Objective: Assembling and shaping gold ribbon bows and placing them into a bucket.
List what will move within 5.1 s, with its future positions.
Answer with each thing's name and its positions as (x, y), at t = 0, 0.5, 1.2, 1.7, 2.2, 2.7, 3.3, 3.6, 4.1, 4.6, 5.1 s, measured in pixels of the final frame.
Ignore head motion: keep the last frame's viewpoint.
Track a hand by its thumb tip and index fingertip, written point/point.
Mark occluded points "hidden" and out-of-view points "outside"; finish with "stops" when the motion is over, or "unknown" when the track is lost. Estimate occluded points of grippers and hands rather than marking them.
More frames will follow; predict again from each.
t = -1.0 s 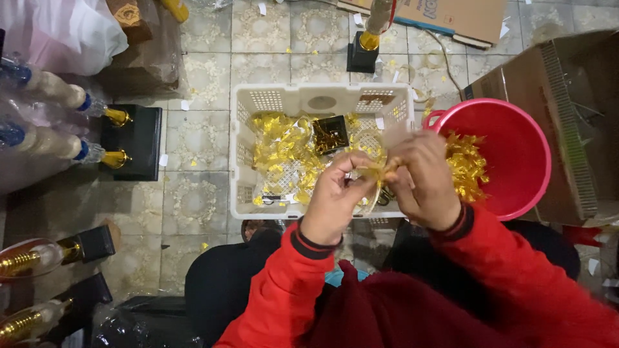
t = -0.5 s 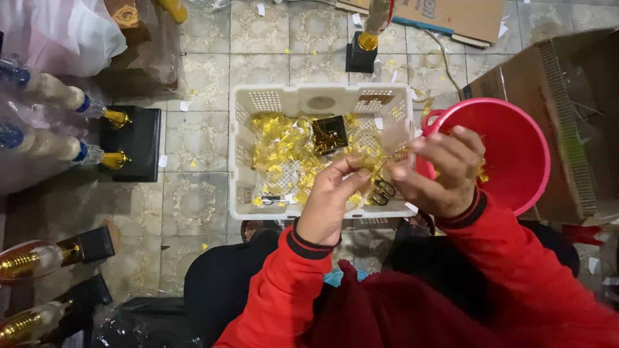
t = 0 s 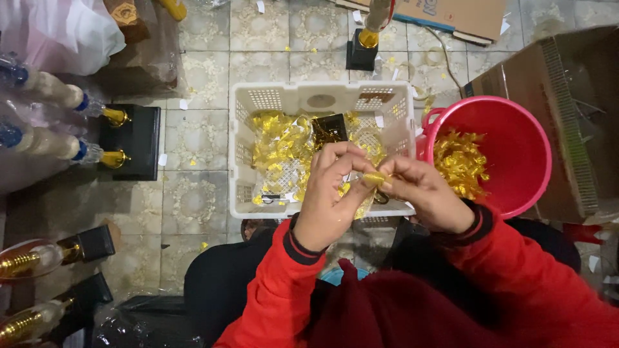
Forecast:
gold ribbon bow: (372, 182) (372, 183) (359, 197) (370, 172) (367, 171) (366, 170) hidden hidden hidden hidden hidden
left hand: (371, 183)/(371, 171) (362, 185)/(362, 174) (343, 168)/(345, 157) (374, 184)/(365, 141) (370, 177)/(357, 138) (369, 175)/(354, 140) (322, 152)/(299, 125) (316, 149)/(294, 121) (292, 159)/(271, 134) (267, 159)/(240, 142) (260, 166)/(234, 148)
right hand: (385, 186)/(384, 183) (392, 177)/(381, 176) (368, 204)/(365, 202) (384, 172)/(381, 166) (383, 174)/(385, 165) (384, 173)/(383, 167) (490, 141)/(517, 136) (417, 136)/(426, 126) (364, 171)/(363, 168) (362, 157)/(361, 146) (306, 187)/(292, 179)

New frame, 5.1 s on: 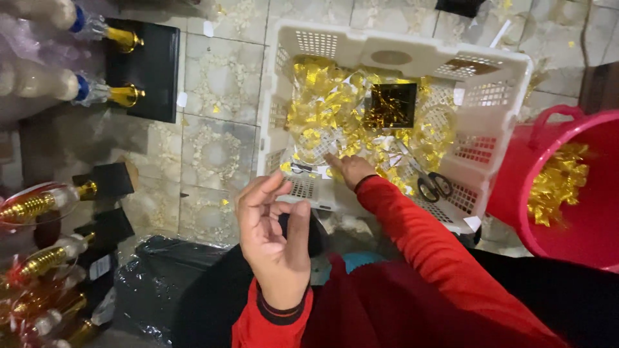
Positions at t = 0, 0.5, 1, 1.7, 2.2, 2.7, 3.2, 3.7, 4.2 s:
gold ribbon bow: hidden (356, 153) (395, 200) (409, 222) (403, 200) (405, 205) (423, 211) (429, 230) (431, 241)
left hand: (305, 204)/(275, 177) (313, 203)/(289, 174) (374, 206)/(375, 185) (391, 223)/(421, 187) (421, 222)/(410, 195) (416, 218)/(415, 210) (417, 222)/(410, 216) (419, 228)/(410, 227) (428, 246)/(427, 235)
right hand: (345, 168)/(330, 155) (371, 156)/(359, 148) (425, 212)/(428, 207) (421, 230)/(424, 223) (422, 223)/(427, 203) (428, 216)/(422, 202) (433, 212)/(429, 206) (459, 241)/(456, 223) (447, 235)/(444, 234)

